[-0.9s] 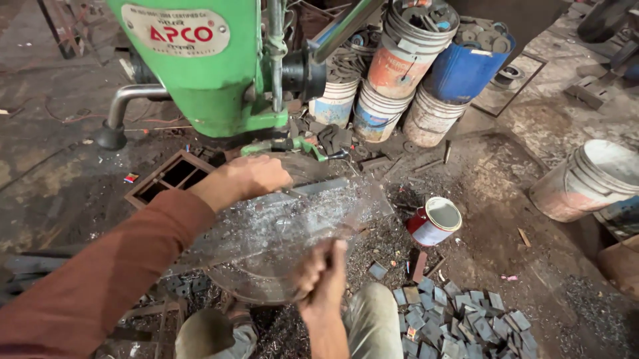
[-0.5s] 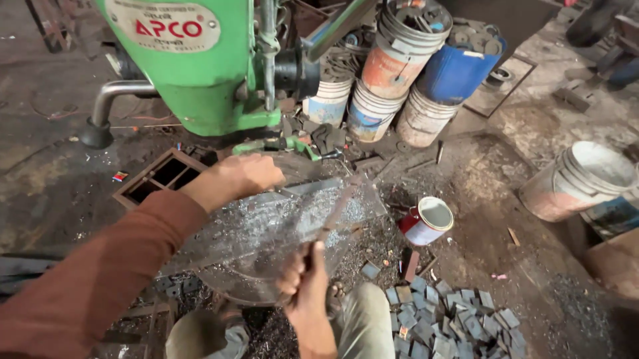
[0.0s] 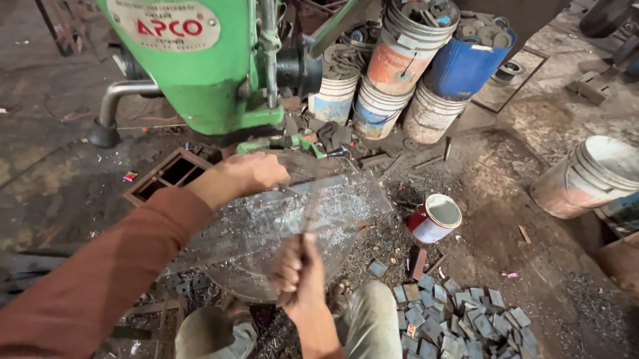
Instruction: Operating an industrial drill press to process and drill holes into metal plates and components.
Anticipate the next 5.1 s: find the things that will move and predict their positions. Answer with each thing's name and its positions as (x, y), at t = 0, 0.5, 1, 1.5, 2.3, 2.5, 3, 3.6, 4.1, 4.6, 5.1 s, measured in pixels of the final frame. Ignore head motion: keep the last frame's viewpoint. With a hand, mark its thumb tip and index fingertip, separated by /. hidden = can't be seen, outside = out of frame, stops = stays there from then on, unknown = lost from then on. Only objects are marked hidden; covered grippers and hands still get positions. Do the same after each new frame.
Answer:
rusty flat metal bar with holes: (308, 223) (333, 234) (354, 236) (355, 236) (315, 232) (346, 234) (349, 239) (349, 242) (389, 265) (369, 249) (336, 243)
left hand: (275, 188)/(279, 187) (273, 189)/(277, 186) (269, 178)/(272, 181) (269, 180)/(270, 181) (266, 170)/(270, 174) (281, 169)/(291, 159) (272, 175)/(283, 166) (270, 175)/(275, 172) stops
right hand: (309, 235)/(298, 255) (325, 244)/(309, 260) (353, 242)/(335, 251) (342, 244)/(324, 256) (298, 244)/(296, 267) (338, 254)/(324, 267) (340, 259)/(327, 269) (344, 256)/(326, 269) (392, 271)/(358, 268) (342, 233)/(323, 247) (366, 262)/(337, 256)

